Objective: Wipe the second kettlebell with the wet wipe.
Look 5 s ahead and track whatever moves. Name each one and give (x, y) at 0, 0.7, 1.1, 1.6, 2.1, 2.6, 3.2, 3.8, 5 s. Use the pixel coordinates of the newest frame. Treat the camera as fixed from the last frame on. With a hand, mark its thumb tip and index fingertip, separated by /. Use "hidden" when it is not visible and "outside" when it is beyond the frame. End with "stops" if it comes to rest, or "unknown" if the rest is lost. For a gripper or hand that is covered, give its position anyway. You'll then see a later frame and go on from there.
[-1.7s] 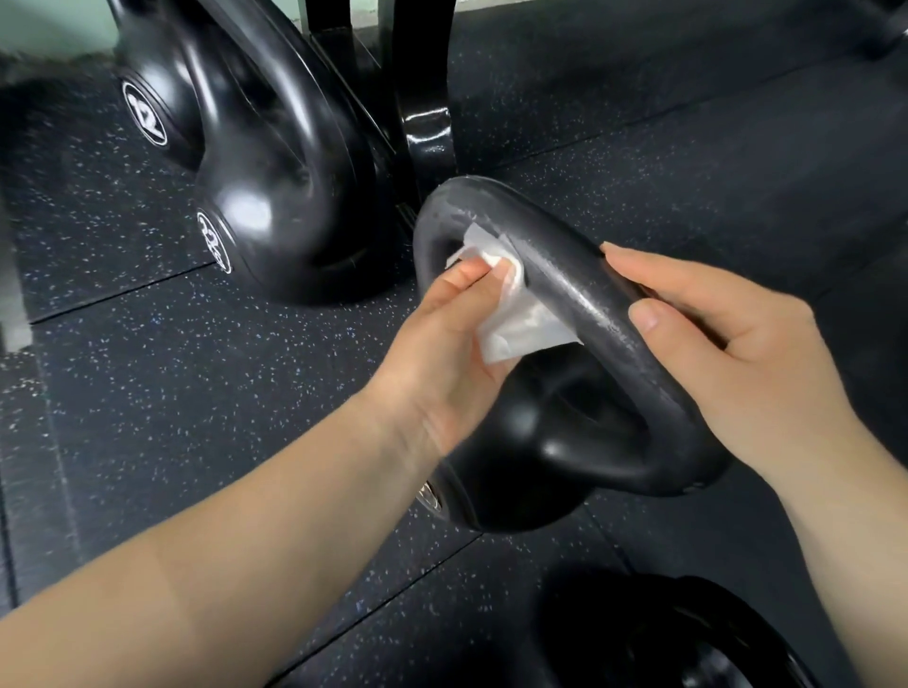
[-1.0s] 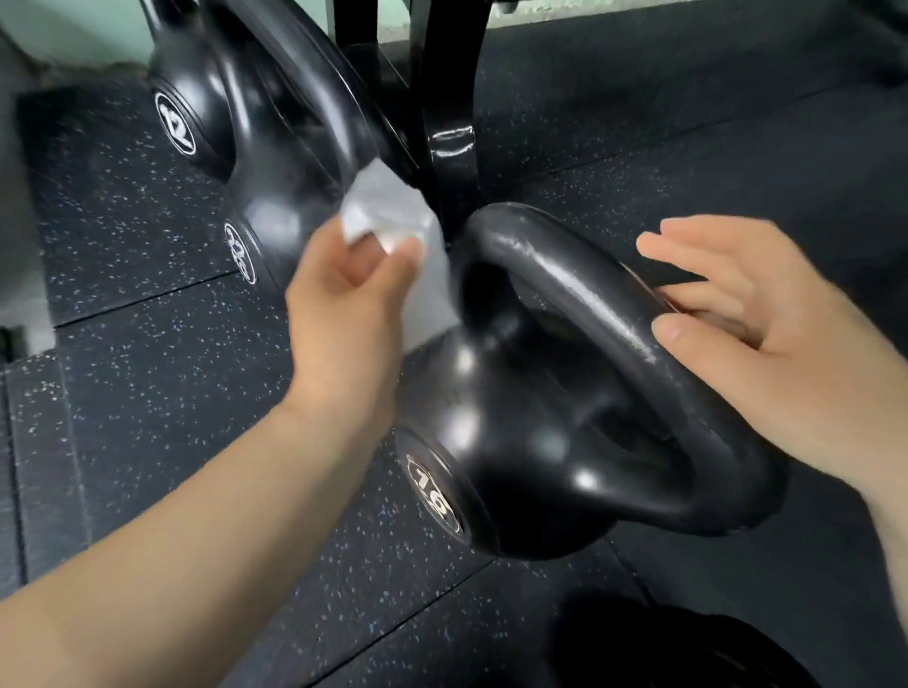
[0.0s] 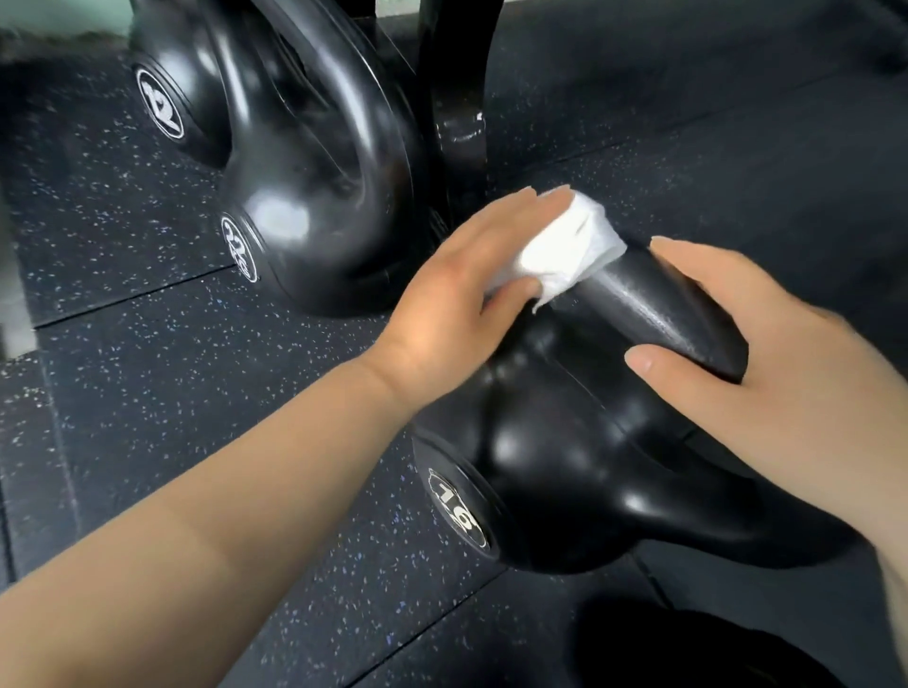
white wet wipe: (567, 247) (550, 239) (508, 187) (497, 244) (698, 293) outside (809, 543) (885, 503) (655, 557)
left hand: (526, 268)/(553, 180) (536, 289)/(561, 198) (552, 194)/(558, 228) (511, 246)/(534, 275) (692, 309)/(684, 285) (815, 424)/(787, 303) (801, 430)/(764, 318) (803, 429)/(762, 318) (650, 591)/(604, 574)
right hand: (629, 360)/(622, 227) (635, 359)/(629, 219) (634, 345)/(636, 220) (636, 352)/(642, 223) (681, 389)/(646, 272) outside (765, 542)/(846, 556) (840, 490)/(883, 523) outside/(897, 395)

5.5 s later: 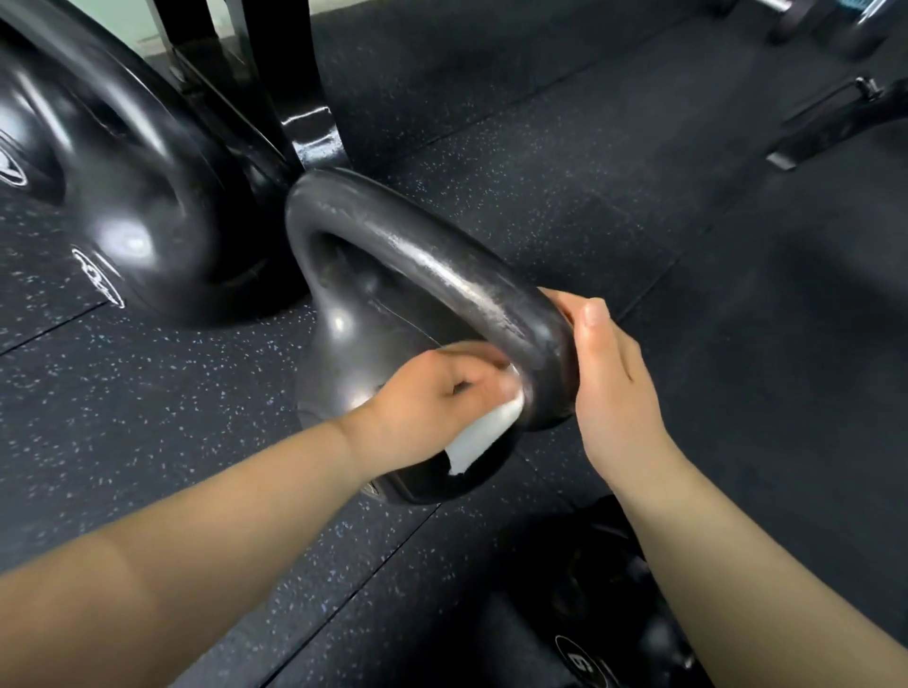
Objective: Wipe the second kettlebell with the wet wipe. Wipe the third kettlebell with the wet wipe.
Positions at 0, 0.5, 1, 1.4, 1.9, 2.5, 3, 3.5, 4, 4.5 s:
white wet wipe: (485, 428) (518, 432) (486, 403) (502, 435) (389, 337) hidden hidden hidden outside outside
left hand: (518, 385)/(514, 422) (517, 425)/(512, 419) (483, 372)/(479, 371) (512, 390)/(518, 384) (375, 341)/(402, 327) unknown
right hand: (568, 296)/(508, 301) (579, 293)/(500, 301) (570, 298)/(502, 298) (576, 299)/(505, 304) (528, 265)/(508, 214) unknown

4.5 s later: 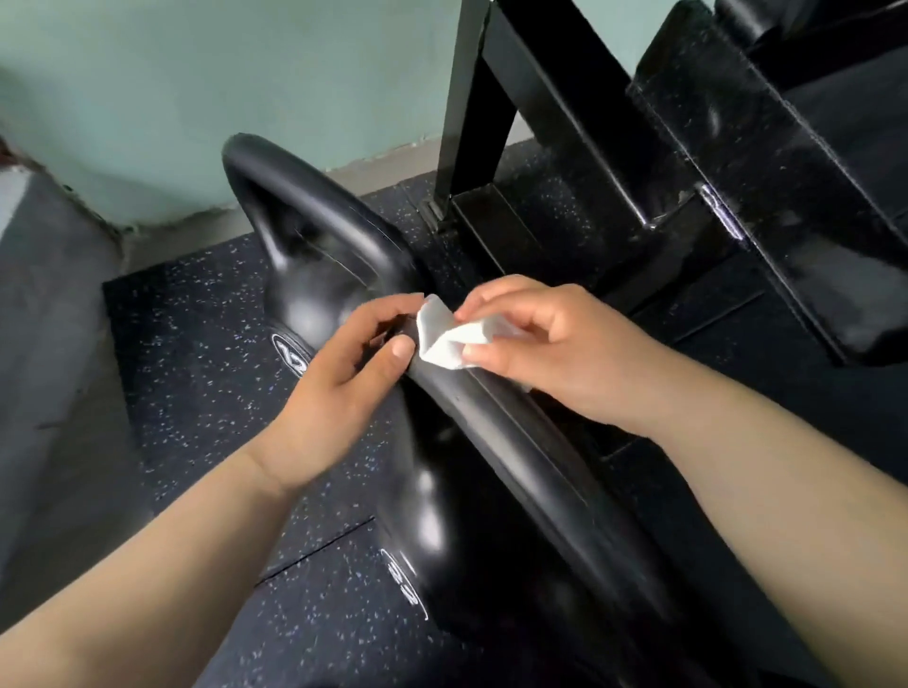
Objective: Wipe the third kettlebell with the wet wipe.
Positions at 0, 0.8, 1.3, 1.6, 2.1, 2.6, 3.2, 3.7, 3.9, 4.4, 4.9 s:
white wet wipe: (457, 338) (539, 446) (628, 547) (642, 569) (622, 582) (555, 370) (603, 443) (651, 510) (603, 469) (526, 384) (651, 528)
left hand: (423, 342)/(429, 296) (459, 403)/(447, 315) (483, 446)/(456, 330) (572, 495)/(551, 388) (525, 430)/(539, 376) (423, 406)/(438, 339) (463, 416)/(452, 367) (472, 415)/(459, 368) (456, 410)/(453, 357) (450, 399)/(454, 356) (489, 424)/(478, 341)
right hand: (447, 350)/(437, 349) (514, 489)/(498, 483) (620, 572)/(581, 580) (644, 596)/(575, 580) (644, 614)/(571, 618) (524, 354)/(496, 352) (559, 462)/(543, 385) (625, 551)/(633, 514) (593, 495)/(594, 473) (484, 364)/(476, 362) (597, 518)/(638, 535)

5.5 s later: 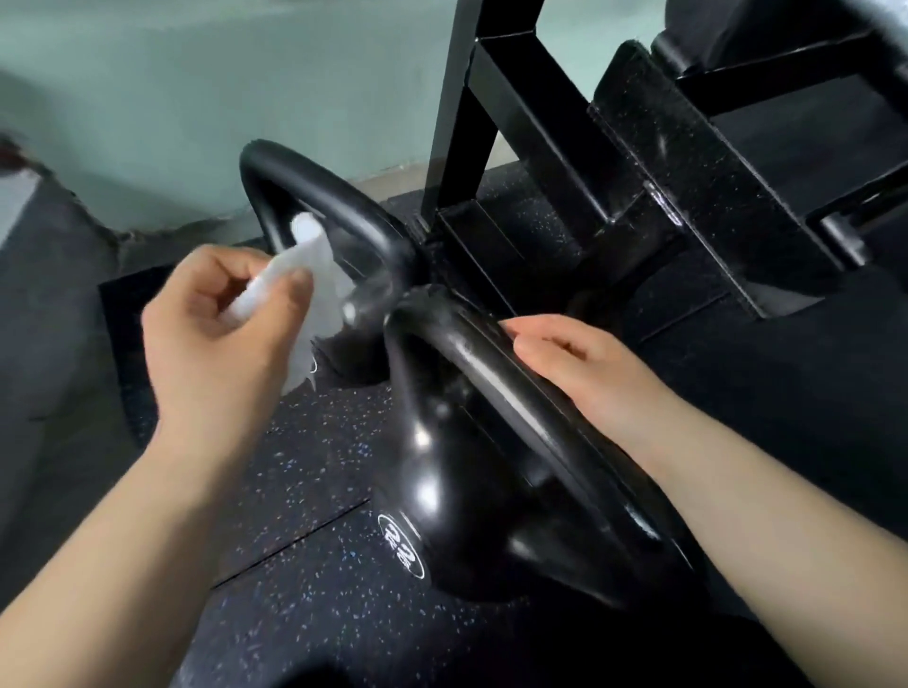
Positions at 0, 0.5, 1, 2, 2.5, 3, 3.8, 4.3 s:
white wet wipe: (301, 291) (446, 330) (571, 438) (486, 351) (400, 294) (412, 289) (407, 313) (441, 356)
left hand: (308, 260)/(293, 286) (481, 348)/(492, 335) (573, 463)/(594, 450) (498, 380)/(503, 377) (399, 274)/(422, 283) (422, 286)/(427, 288) (418, 354)/(417, 335) (458, 391)/(467, 376)
right hand: (511, 329)/(481, 317) (518, 339)/(489, 336) (515, 344)/(492, 339) (516, 349)/(489, 342) (490, 377)/(471, 329) (492, 374)/(476, 327) (496, 374)/(479, 325) (488, 367)/(473, 333)

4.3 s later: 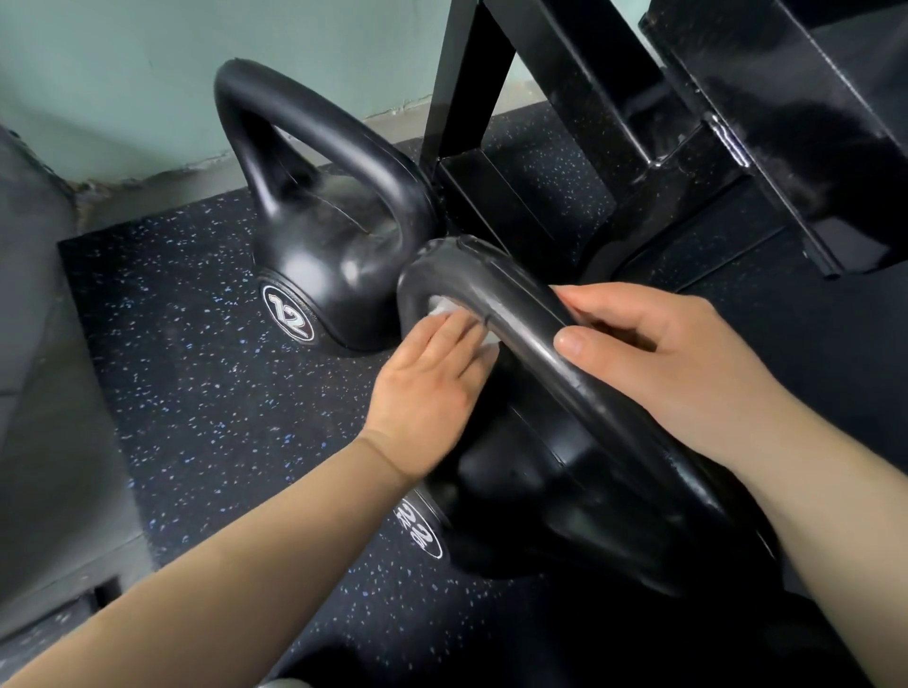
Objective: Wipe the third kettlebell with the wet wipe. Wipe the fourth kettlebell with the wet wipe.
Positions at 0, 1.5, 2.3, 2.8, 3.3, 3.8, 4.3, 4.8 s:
white wet wipe: (461, 319) hidden (712, 605) (613, 594) (626, 525) (598, 510) (384, 396) (291, 126)
left hand: (481, 358)/(490, 341) (697, 469)/(613, 347) (679, 471)/(628, 337) (604, 587)/(593, 584) (625, 529)/(625, 540) (605, 521)/(605, 490) (382, 389)/(383, 374) (297, 160)/(279, 127)
right hand: (539, 330)/(516, 290) (761, 536)/(684, 497) (701, 648)/(694, 616) (795, 464)/(732, 420) (697, 463)/(673, 425) (697, 465)/(689, 444) (630, 359)/(664, 418) (305, 129)/(297, 55)

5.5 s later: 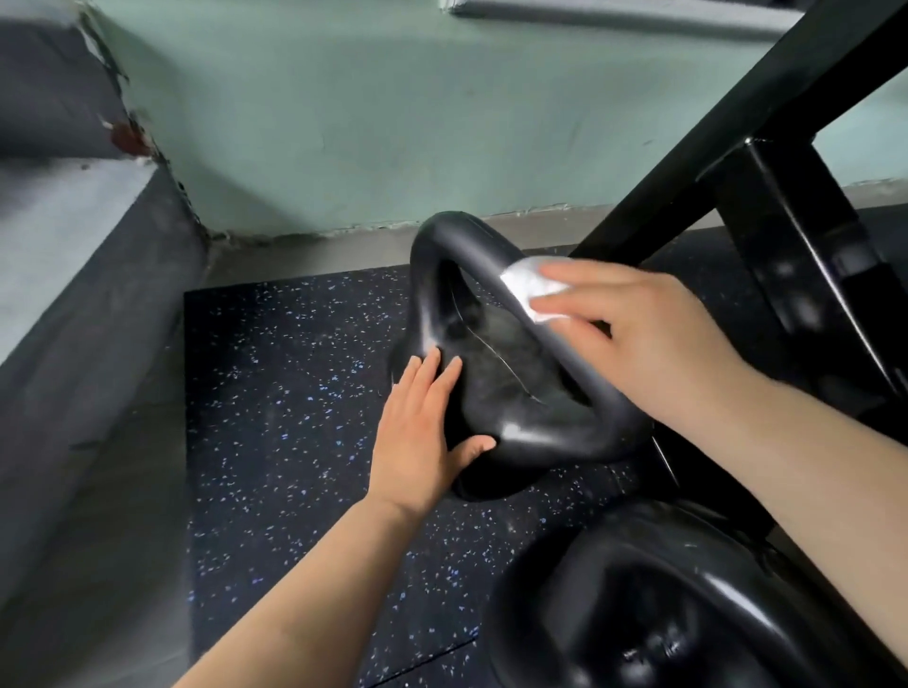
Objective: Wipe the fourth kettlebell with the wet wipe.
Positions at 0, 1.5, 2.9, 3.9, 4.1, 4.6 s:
white wet wipe: (535, 285) (565, 343) (542, 321) (557, 280) (576, 301) (409, 252)
left hand: (492, 429)/(453, 345) (572, 394)/(532, 296) (519, 313)/(535, 314) (560, 267)/(545, 281) (575, 278)/(568, 296) (410, 239)/(422, 250)
right hand: (545, 313)/(517, 306) (564, 302)/(583, 304) (581, 359)/(569, 361) (579, 413)/(603, 408) (578, 415)/(599, 408) (553, 354)/(543, 263)

